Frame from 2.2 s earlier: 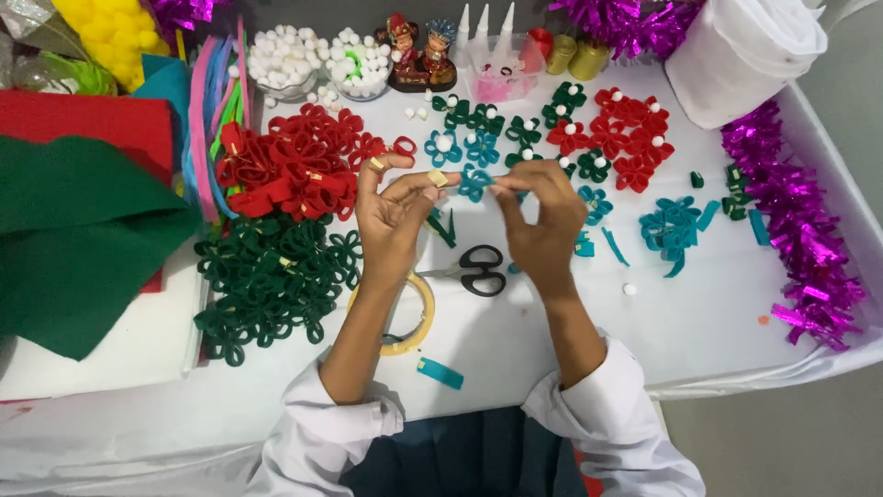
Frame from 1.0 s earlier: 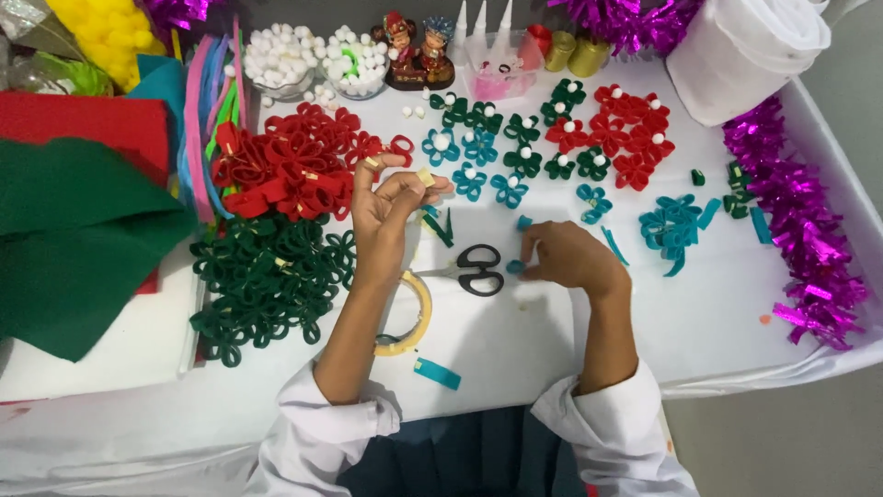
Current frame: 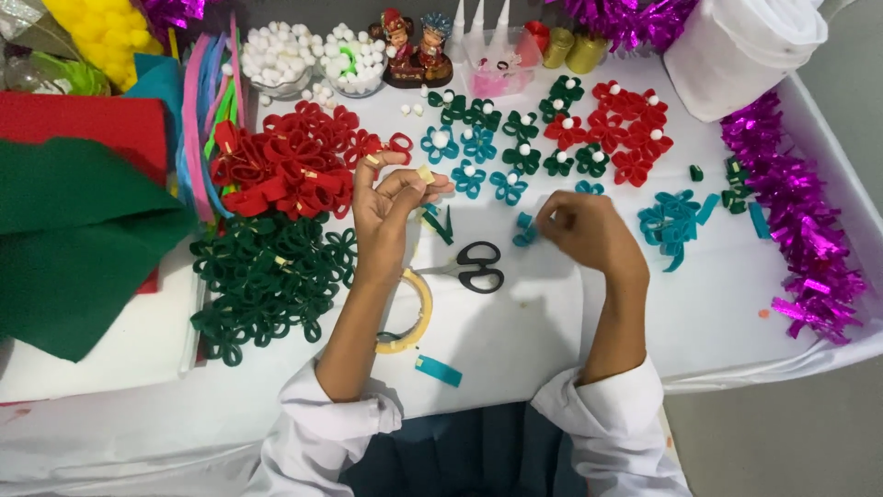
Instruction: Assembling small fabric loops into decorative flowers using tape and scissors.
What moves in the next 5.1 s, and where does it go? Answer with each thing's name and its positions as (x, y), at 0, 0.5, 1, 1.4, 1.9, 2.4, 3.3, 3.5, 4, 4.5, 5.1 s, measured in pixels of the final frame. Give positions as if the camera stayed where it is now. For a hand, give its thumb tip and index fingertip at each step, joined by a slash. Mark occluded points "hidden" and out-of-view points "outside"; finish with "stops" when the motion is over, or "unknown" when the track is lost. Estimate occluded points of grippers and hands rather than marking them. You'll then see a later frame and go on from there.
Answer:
teal fabric loop: hidden (551, 222) (546, 199) (491, 208) (481, 212) (486, 204) (482, 209) (484, 209) (485, 210) (478, 216) (475, 205)
small piece of yellowish tape: (425, 174) (423, 173) (439, 184) (469, 202) (467, 207) (444, 185) (456, 201) (457, 198) (455, 198) (457, 198) (450, 195)
left hand: (419, 181)/(403, 156) (416, 181)/(398, 155) (455, 206)/(418, 161) (480, 219)/(457, 187) (474, 217)/(457, 186) (444, 199)/(426, 203) (468, 205)/(432, 207) (473, 207)/(437, 202) (469, 208)/(435, 197) (464, 215)/(436, 212) (461, 203)/(434, 206)
right hand: (546, 233)/(536, 226) (558, 229)/(550, 212) (554, 195)/(552, 192) (496, 202)/(495, 202) (485, 207)/(486, 207) (478, 213)/(479, 190) (476, 211)/(476, 197) (478, 210)/(480, 199) (480, 210)/(481, 203) (472, 220)/(473, 206) (479, 208)/(478, 203)

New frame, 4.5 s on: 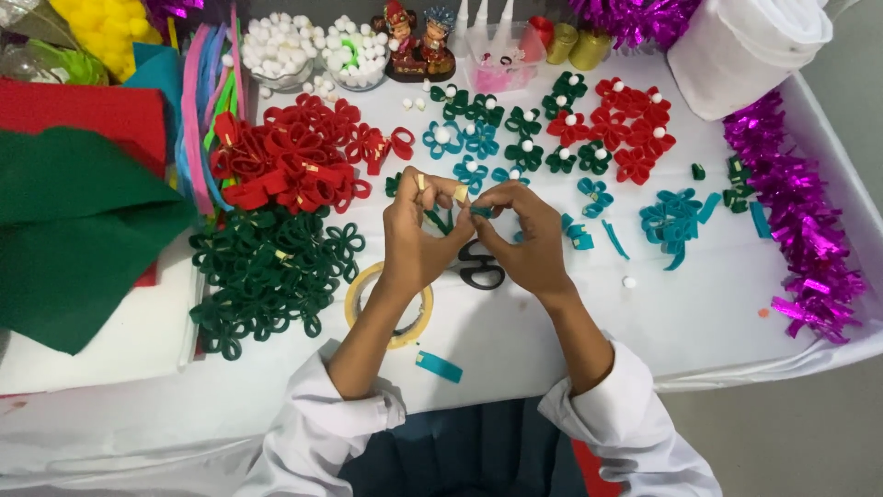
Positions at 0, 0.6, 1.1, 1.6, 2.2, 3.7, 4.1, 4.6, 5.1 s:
teal fabric loop: (481, 211) (479, 200) (479, 198) (479, 199) (479, 198) (563, 218) (555, 224) stops
small piece of yellowish tape: (461, 193) (454, 190) (457, 189) (458, 188) (453, 186) (444, 177) (443, 179) (446, 182) (453, 183)
left hand: (467, 210)/(440, 207) (465, 199)/(438, 200) (474, 202)/(444, 193) (473, 203)/(447, 188) (467, 198)/(439, 181) (453, 187)/(425, 164) (454, 189)/(425, 165) (453, 190)/(426, 166) (447, 195)/(432, 161)
right hand: (475, 215)/(477, 201) (484, 204)/(483, 199) (487, 200)/(487, 195) (486, 203)/(485, 197) (485, 204)/(486, 194) (550, 223)/(548, 208) (566, 208)/(565, 208) (569, 222)/(568, 215) (572, 204)/(574, 197)

